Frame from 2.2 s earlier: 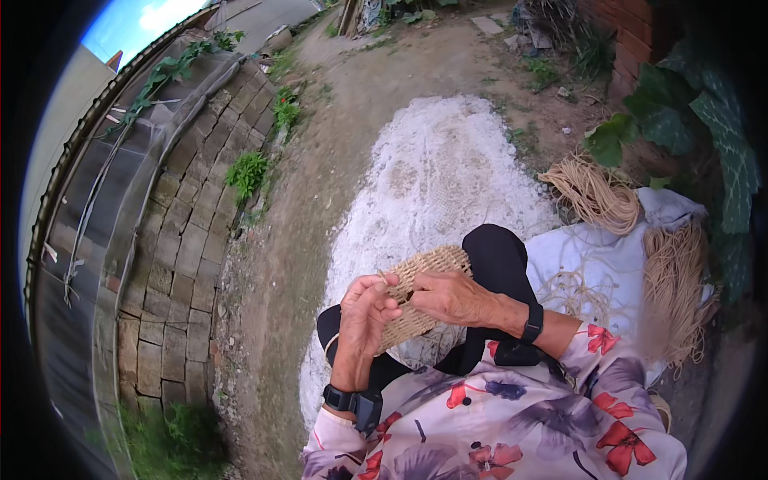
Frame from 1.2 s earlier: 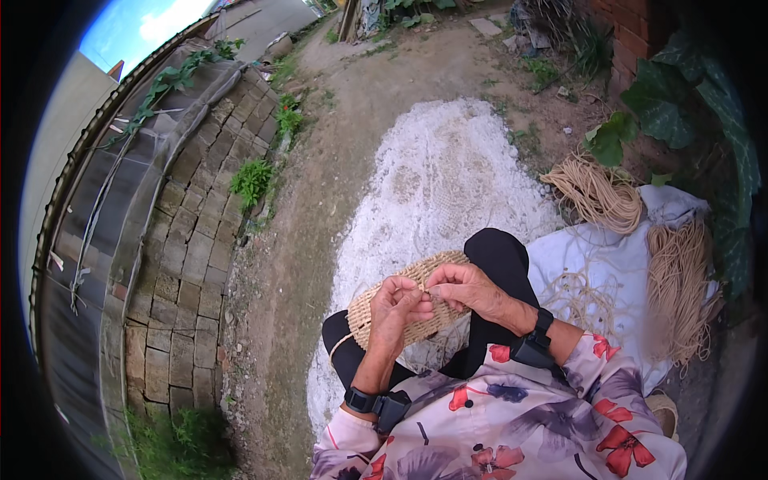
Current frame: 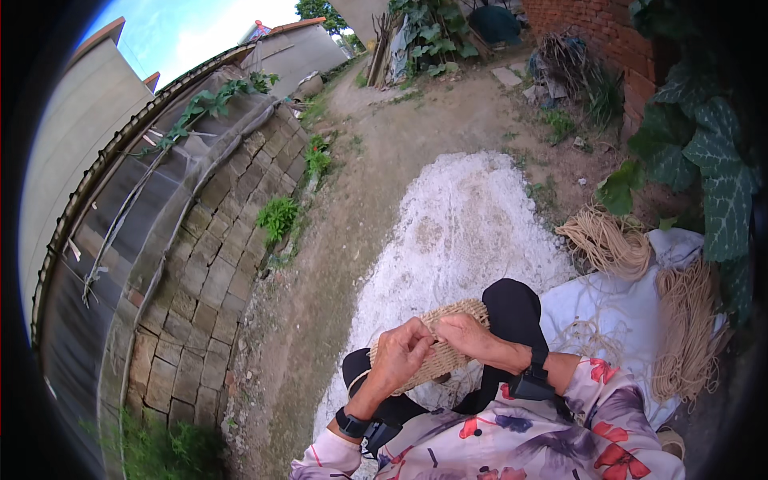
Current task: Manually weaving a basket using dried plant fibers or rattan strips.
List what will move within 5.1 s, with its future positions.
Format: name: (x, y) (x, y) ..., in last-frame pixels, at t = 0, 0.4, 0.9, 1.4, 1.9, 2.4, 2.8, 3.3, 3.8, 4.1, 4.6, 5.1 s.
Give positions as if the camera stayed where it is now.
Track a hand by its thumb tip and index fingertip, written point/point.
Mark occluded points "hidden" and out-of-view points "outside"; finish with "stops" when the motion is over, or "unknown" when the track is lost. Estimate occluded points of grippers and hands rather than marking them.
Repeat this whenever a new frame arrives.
left hand: (429, 338)/(427, 337) (425, 339)/(424, 336) (427, 346)/(424, 341) (435, 352)/(429, 351) (435, 349)/(430, 348) (433, 339)/(432, 337) (432, 341)/(427, 338) (435, 342)/(429, 342) (432, 335)/(429, 333) (434, 338)/(429, 335) (442, 346)/(439, 341) (434, 343)/(432, 338)
right hand: (437, 328)/(444, 341) (439, 327)/(442, 322) (444, 335)/(441, 327) (443, 344)/(440, 344) (442, 344)/(440, 340) (444, 341)/(445, 336) (446, 341)/(445, 337) (447, 345)/(449, 341) (450, 335)/(449, 334) (448, 336)/(443, 333) (446, 336)/(448, 333) (442, 343)/(440, 341)

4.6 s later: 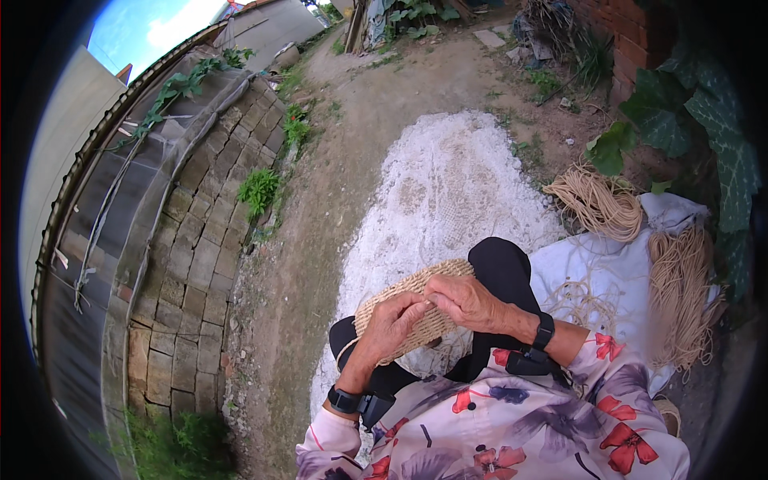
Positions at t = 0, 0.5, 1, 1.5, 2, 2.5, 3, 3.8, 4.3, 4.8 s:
straw weaving strand: (427, 301) (424, 301) (424, 301) (419, 303) (407, 313) (403, 312) (397, 313) (405, 314) (390, 318) (387, 314)
left hand: (429, 311)/(425, 306) (420, 308)/(417, 303) (401, 314)/(400, 312) (394, 315)/(390, 312) (396, 325)/(392, 319) (383, 322)/(380, 320) (380, 327)/(376, 328) (404, 318)/(400, 320) (396, 324)/(393, 327) (396, 322)/(394, 322)
right hand: (432, 300)/(434, 296) (428, 308)/(426, 306) (449, 295)/(456, 290) (444, 301)/(447, 299) (430, 306)/(434, 303) (434, 304)/(431, 301) (424, 309)/(424, 305) (415, 314)/(419, 309) (452, 297)/(452, 292) (497, 430)/(472, 432)

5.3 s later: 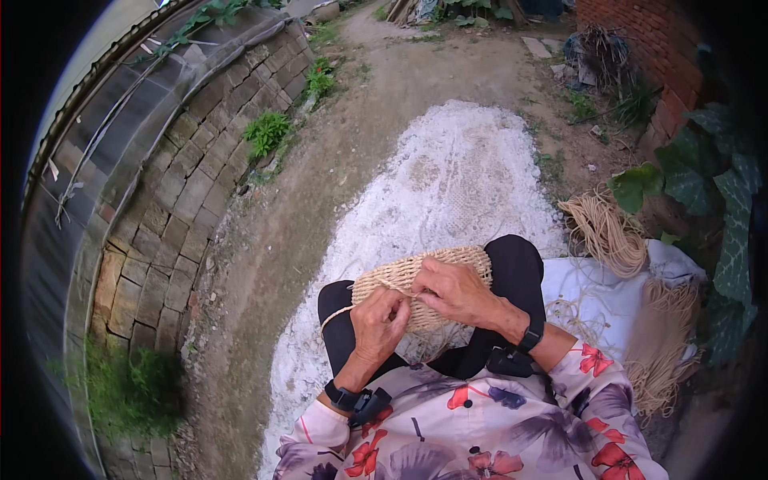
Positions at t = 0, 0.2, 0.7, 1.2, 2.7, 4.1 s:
straw weaving strand: (403, 292) (368, 302) (395, 289) (397, 291) (349, 311) (405, 292)
left hand: (404, 299)/(402, 301) (428, 390)/(441, 378) (391, 308)/(399, 291) (395, 297)/(391, 295) (333, 318)/(332, 317) (402, 299)/(402, 294)

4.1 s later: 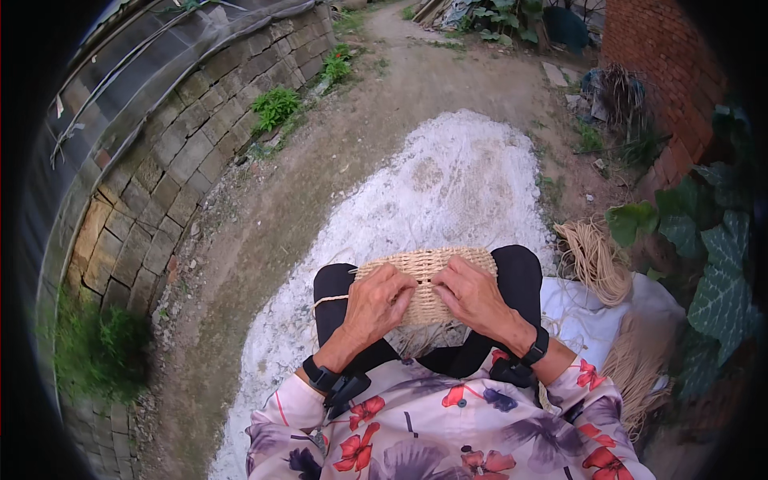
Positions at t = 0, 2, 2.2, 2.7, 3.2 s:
straw weaving strand: (414, 283) (431, 281) (430, 281) (418, 281) (422, 280)

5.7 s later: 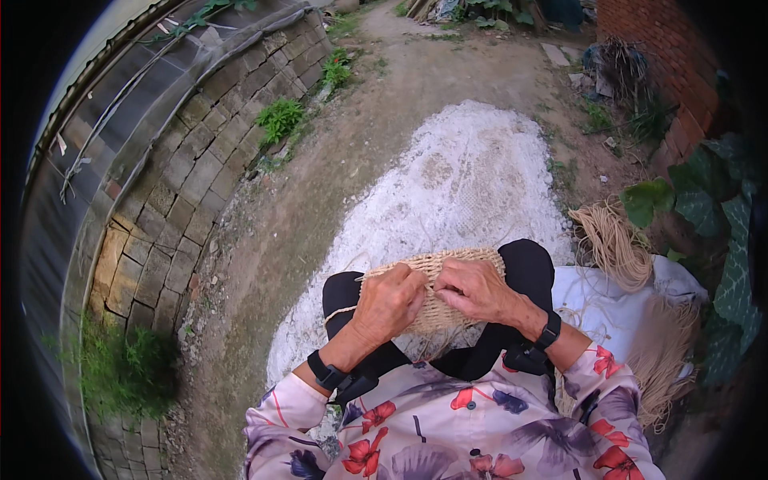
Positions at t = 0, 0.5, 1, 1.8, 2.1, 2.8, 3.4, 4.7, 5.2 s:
straw weaving strand: (430, 288) (426, 285) (422, 287) (400, 292) (391, 295) (385, 295) (389, 295) (369, 318) (371, 319)
left hand: (418, 289)/(419, 283) (415, 293)/(414, 289) (412, 294)/(411, 292) (388, 300)/(388, 296) (381, 306)/(381, 301) (379, 302)/(378, 300) (386, 300)/(386, 295) (380, 327)/(374, 324) (372, 325)/(368, 331)
right hand: (444, 296)/(445, 290) (442, 294)/(448, 294) (437, 292)/(434, 286) (441, 293)/(426, 291) (442, 289)/(425, 290) (469, 278)/(457, 275) (418, 290)/(411, 253) (481, 271)/(475, 266) (478, 288)/(466, 281)

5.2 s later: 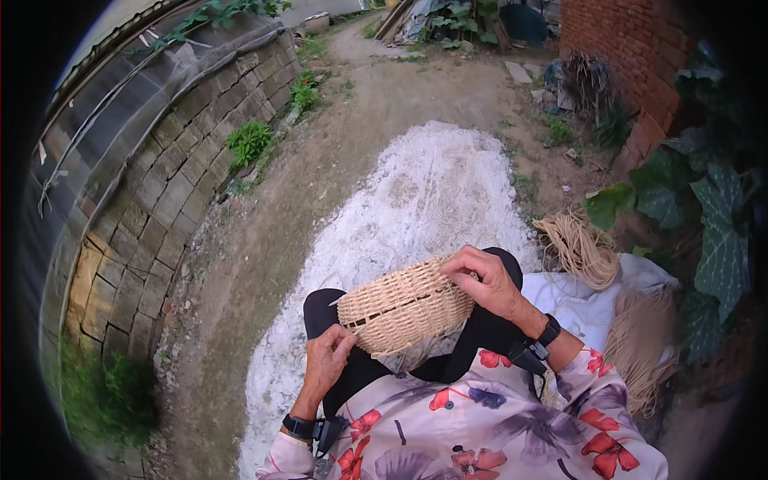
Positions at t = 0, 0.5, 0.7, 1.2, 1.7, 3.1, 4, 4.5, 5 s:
woven straw basket: (406, 306) (409, 302) (408, 297) (400, 293) (403, 293) (400, 294) (393, 297) (400, 301) (400, 300)
straw weaving strand: (350, 332) (367, 343) (380, 327) (401, 291) (395, 285) (359, 300) (322, 306) (336, 311) (336, 307)
left hand: (352, 337)/(349, 344) (362, 332)/(360, 337) (373, 323)/(370, 327) (384, 303)/(379, 305) (377, 282)/(370, 279) (391, 297)/(390, 291) (411, 351)/(422, 331) (423, 330)/(437, 308) (426, 319)/(435, 303)
right hand: (452, 293)/(440, 287) (382, 365)/(380, 356) (397, 337)/(403, 338) (443, 291)/(434, 282) (436, 302)/(419, 287) (414, 278)/(418, 272) (405, 285)/(411, 282) (430, 290)/(434, 285) (427, 283)/(439, 280)

